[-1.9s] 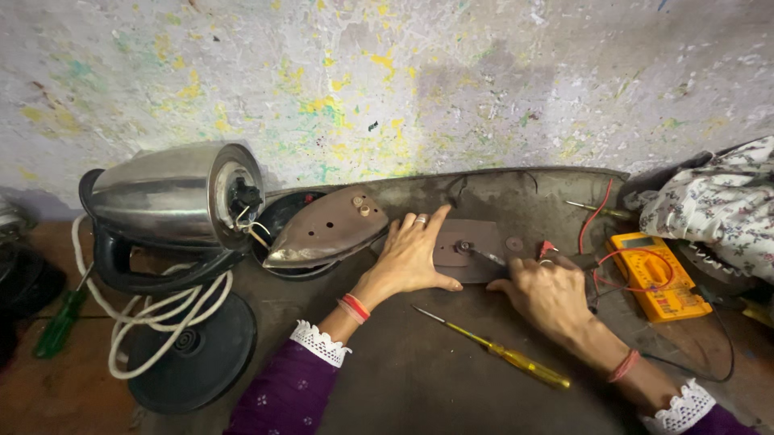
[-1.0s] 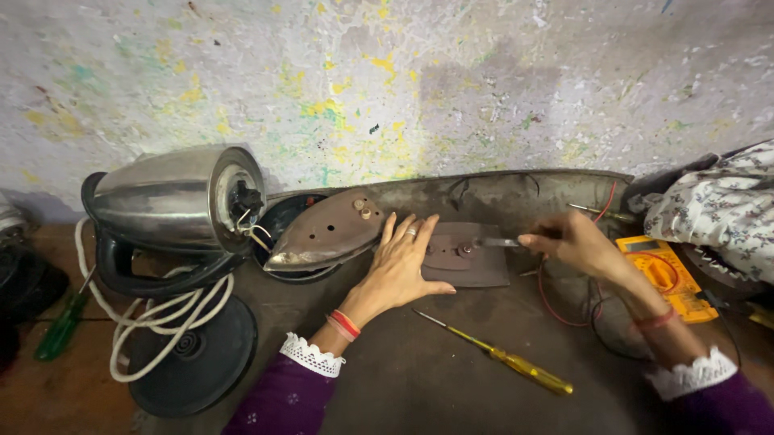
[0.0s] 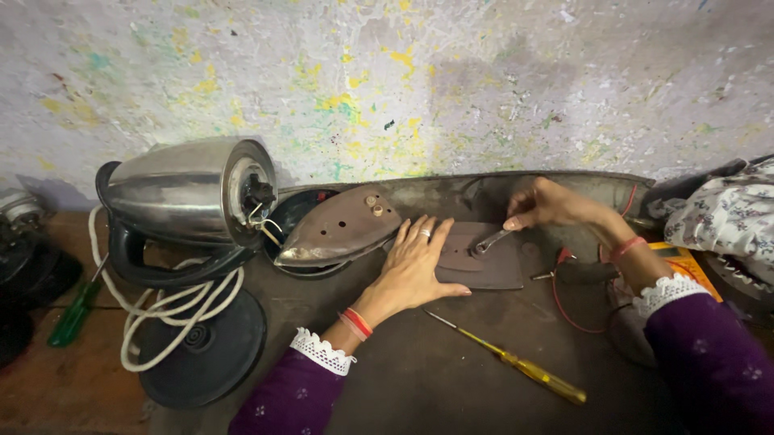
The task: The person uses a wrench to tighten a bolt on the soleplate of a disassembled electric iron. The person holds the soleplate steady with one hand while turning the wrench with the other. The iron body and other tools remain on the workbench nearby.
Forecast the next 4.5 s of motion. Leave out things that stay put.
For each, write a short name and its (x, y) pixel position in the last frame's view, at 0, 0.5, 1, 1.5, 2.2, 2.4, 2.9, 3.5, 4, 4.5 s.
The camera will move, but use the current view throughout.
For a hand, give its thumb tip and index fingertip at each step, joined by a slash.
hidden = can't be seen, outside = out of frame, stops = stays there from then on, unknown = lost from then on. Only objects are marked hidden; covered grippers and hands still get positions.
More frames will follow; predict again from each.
metal ring wrench: (499, 236) (501, 242) (499, 242) (506, 243) (513, 255) (511, 260) (510, 261) (509, 260) (517, 244) (499, 232)
right hand: (510, 228)/(512, 223) (514, 234)/(520, 226) (511, 302)/(519, 215) (510, 297)/(529, 221) (512, 294)/(535, 248) (512, 296)/(532, 249) (509, 291)/(533, 268) (529, 275)/(532, 274) (542, 248)/(550, 250) (514, 216)/(517, 215)

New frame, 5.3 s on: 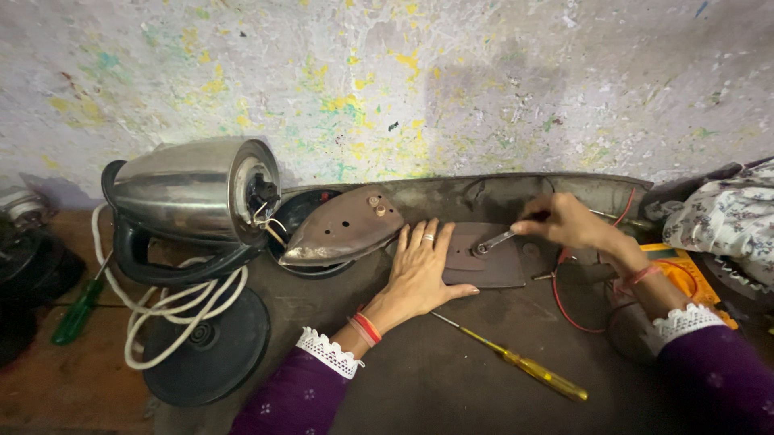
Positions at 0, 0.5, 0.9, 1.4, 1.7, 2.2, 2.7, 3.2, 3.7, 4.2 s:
metal ring wrench: (502, 238) (506, 238) (507, 242) (513, 249) (514, 257) (512, 265) (519, 258) (512, 237) (500, 239) (502, 243)
right hand: (517, 232)/(523, 224) (518, 303)/(520, 209) (515, 301)/(526, 216) (515, 297)/(538, 235) (515, 296)/(537, 250) (511, 294)/(540, 287) (535, 275)/(536, 274) (527, 229)/(531, 227) (509, 231)/(509, 228) (518, 246)/(528, 232)

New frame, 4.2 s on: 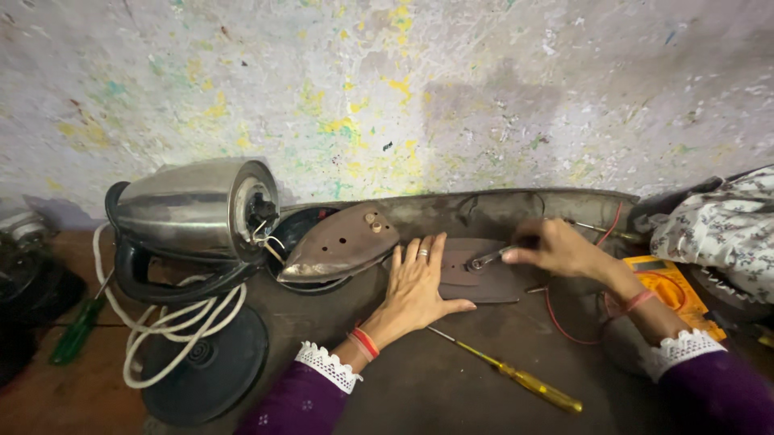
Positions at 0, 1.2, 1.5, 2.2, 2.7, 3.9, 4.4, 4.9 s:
metal ring wrench: (493, 257) (505, 264) (505, 270) (505, 277) (509, 253) (498, 254) stops
right hand: (509, 260)/(518, 246) (508, 305)/(532, 254) (506, 306)/(523, 255) (515, 301)/(534, 284) (533, 249)/(537, 249) (512, 247)/(520, 240) (520, 315)/(512, 233) (512, 310)/(516, 238)

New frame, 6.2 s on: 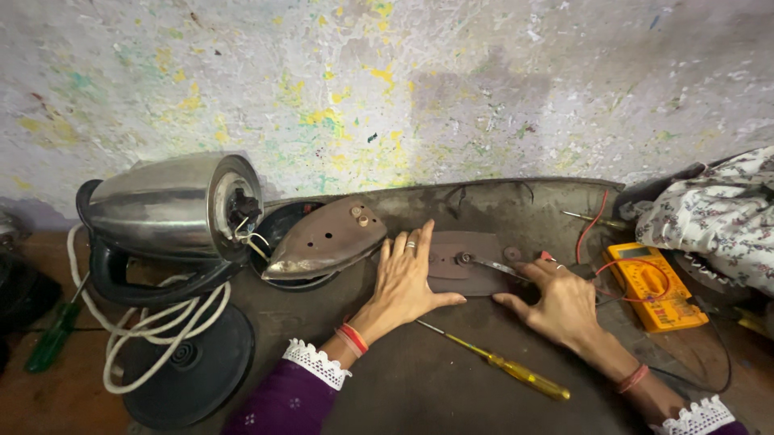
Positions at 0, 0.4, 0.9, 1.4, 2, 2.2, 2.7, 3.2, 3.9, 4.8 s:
metal ring wrench: (496, 267) (501, 245) (489, 247) (485, 240) (481, 241) (483, 243) (483, 242) (483, 243) (484, 245) (489, 248)
right hand: (499, 299)/(519, 266) (524, 254)/(525, 249) (496, 234)/(500, 232) (493, 228)/(493, 227) (489, 230)/(491, 229) (494, 233)/(496, 231) (493, 267)/(497, 217) (501, 306)/(490, 216) (504, 309)/(491, 215) (498, 304)/(507, 225)

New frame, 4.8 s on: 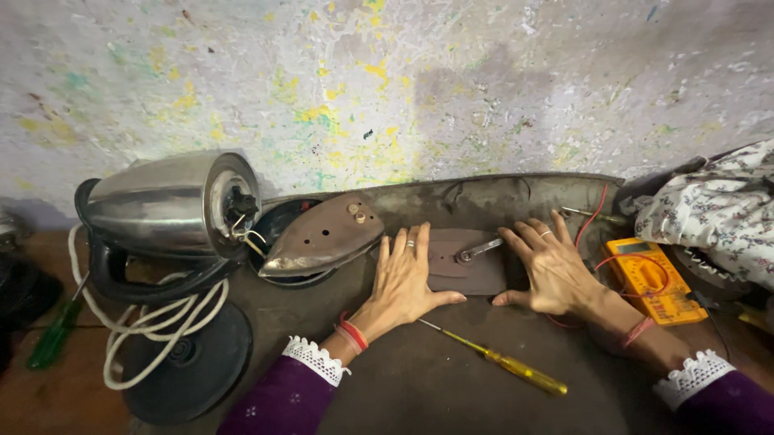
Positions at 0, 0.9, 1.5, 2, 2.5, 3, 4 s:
metal ring wrench: (486, 247) (488, 248) (499, 242) (470, 244) (466, 255) stops
left hand: (460, 299)/(422, 222) (465, 298)/(426, 223) (457, 296)/(419, 213) (446, 289)/(417, 212) (416, 240)/(421, 237) (418, 254)/(419, 247) (440, 300)/(432, 230)
right hand: (495, 303)/(504, 224) (493, 302)/(506, 228) (523, 241)/(520, 233) (497, 250)/(508, 237) (491, 262)/(497, 250) (491, 267)/(504, 254) (491, 274)/(502, 265)

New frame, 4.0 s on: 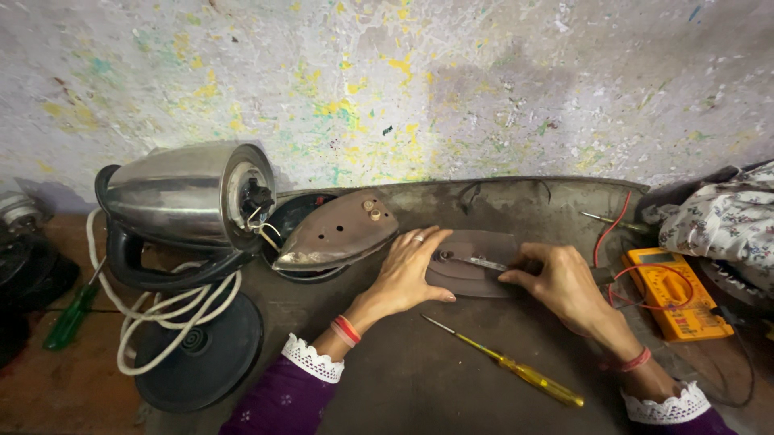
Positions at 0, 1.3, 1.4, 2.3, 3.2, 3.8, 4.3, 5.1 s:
metal ring wrench: (483, 262) (488, 278) (482, 282) (494, 255) (480, 242) (482, 248) (480, 250) (484, 259)
left hand: (452, 301)/(447, 229) (457, 301)/(435, 218) (457, 302)/(434, 218) (457, 300)/(436, 219) (457, 299)/(437, 218) (458, 297)/(438, 219) (461, 298)/(435, 218) (463, 295)/(432, 215)
right hand: (507, 277)/(518, 268) (518, 297)/(519, 301) (515, 308)/(511, 305) (524, 291)/(522, 302) (506, 232)/(517, 238) (509, 246)/(526, 254) (510, 252)/(520, 245) (487, 296)/(523, 256)

